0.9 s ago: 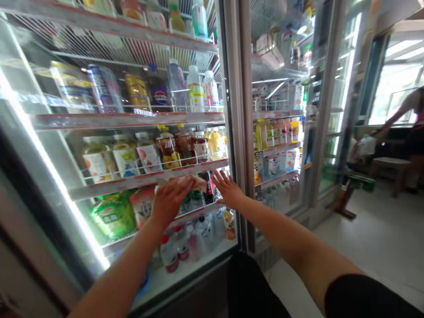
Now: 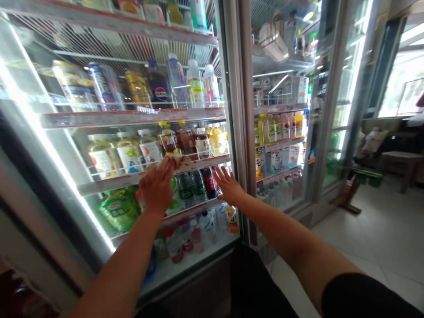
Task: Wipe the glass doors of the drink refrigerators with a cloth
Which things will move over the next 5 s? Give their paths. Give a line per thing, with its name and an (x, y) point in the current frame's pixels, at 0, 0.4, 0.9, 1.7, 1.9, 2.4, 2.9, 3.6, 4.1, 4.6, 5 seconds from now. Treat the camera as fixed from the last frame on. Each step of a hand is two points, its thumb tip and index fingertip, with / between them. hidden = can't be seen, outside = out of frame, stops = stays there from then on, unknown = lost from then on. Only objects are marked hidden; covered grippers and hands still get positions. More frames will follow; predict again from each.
small beige cloth: (182, 163) (187, 174) (203, 214) (181, 142) (202, 167) (182, 173) (171, 136) (169, 148) (171, 163) (184, 147) (194, 169)
left hand: (170, 181)/(175, 165) (180, 195)/(192, 184) (191, 213)/(203, 210) (172, 165)/(179, 150) (186, 174)/(198, 161) (144, 189)/(136, 173) (127, 191)/(112, 174) (125, 192)/(112, 175) (129, 193)/(109, 175) (154, 198)/(145, 183) (151, 198)/(145, 182)
right hand: (218, 197)/(212, 171) (219, 197)/(212, 172) (219, 197)/(212, 172) (218, 195)/(212, 172) (212, 183)/(206, 166) (190, 170)/(176, 165) (169, 151)/(161, 140) (169, 161)/(160, 150) (181, 160)/(168, 154) (191, 156)/(180, 145) (203, 165)/(192, 158)

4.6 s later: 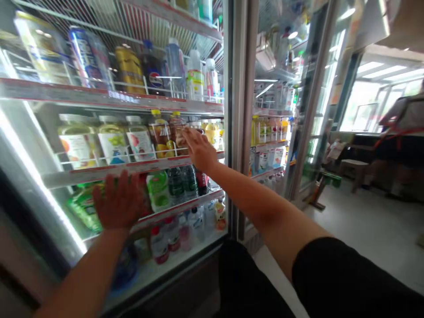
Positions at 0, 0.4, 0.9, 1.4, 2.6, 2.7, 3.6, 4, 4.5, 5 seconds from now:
small beige cloth: (182, 140) (191, 163) (139, 123) (155, 131) (178, 217) (184, 206) (170, 157) (136, 123) (141, 155) (158, 141)
right hand: (189, 149)/(178, 137) (200, 159)/(190, 151) (151, 130)/(127, 114) (164, 140)/(152, 125) (179, 223)/(170, 222) (185, 215)/(174, 213) (177, 163)/(163, 155) (142, 137)/(125, 122) (153, 148)/(129, 138) (163, 157)/(147, 147)

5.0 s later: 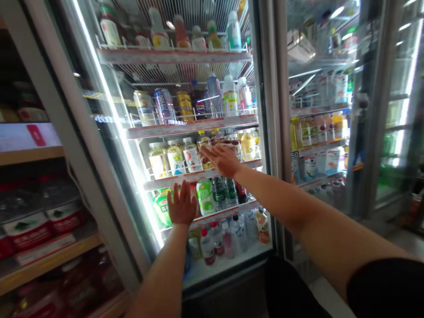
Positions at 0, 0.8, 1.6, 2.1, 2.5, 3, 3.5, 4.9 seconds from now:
small beige cloth: (206, 154) (235, 189) (219, 209) (208, 194) (221, 201) (241, 174) (223, 174) (189, 163)
left hand: (193, 195)/(188, 182) (193, 195)/(188, 181) (194, 195)/(188, 182) (194, 195)/(189, 181) (194, 195)/(189, 182) (194, 196)/(188, 182) (194, 195)/(189, 182) (195, 179)/(193, 164)
right hand: (210, 166)/(198, 158) (241, 188)/(230, 183) (221, 211)/(211, 206) (212, 204)/(203, 199) (223, 203)/(213, 200) (246, 180)/(236, 174) (230, 182)/(219, 172) (244, 182)/(237, 161)

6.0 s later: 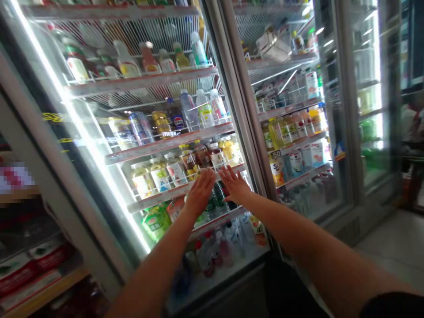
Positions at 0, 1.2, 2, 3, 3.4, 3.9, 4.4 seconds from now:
small beige cloth: (209, 174) (201, 181) (213, 202) (208, 176) (206, 172) (191, 161) (205, 180)
left hand: (204, 186)/(213, 173) (201, 196)/(213, 185) (208, 214)/(219, 206) (198, 186)/(209, 174) (199, 180)/(210, 168) (194, 178)/(201, 163) (195, 187)/(208, 177)

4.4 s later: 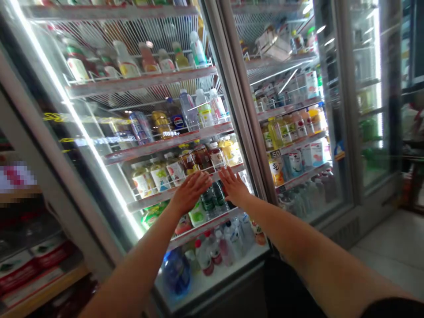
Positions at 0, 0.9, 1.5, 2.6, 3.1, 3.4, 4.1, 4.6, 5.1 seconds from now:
small beige cloth: (205, 178) (182, 169) (183, 174) (202, 200) (216, 214) (210, 203) (198, 183) (192, 160) (207, 168)
left hand: (195, 186)/(207, 175) (190, 186)/(195, 171) (189, 189)/(195, 176) (203, 216)/(212, 205) (213, 220)/(223, 213) (205, 212)/(216, 203) (192, 192)/(204, 181) (195, 175)/(202, 161) (201, 176)/(213, 165)

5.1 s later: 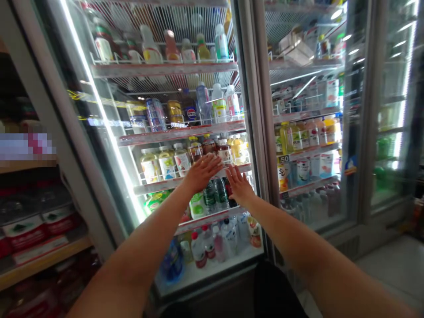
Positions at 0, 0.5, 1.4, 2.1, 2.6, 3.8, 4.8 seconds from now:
small beige cloth: (215, 163) (203, 163) (205, 193) (212, 206) (210, 206) (199, 182) (204, 176)
left hand: (208, 170)/(221, 160) (201, 179)/(214, 168) (196, 199)/(211, 193) (206, 213)/(218, 207) (209, 218)/(221, 211) (194, 196)/(207, 187) (195, 196)/(197, 181)
right hand: (232, 197)/(225, 170) (231, 197)/(225, 170) (232, 197)/(226, 171) (231, 196)/(227, 171) (232, 197)/(226, 171) (231, 197)/(226, 171) (206, 181)/(206, 163)

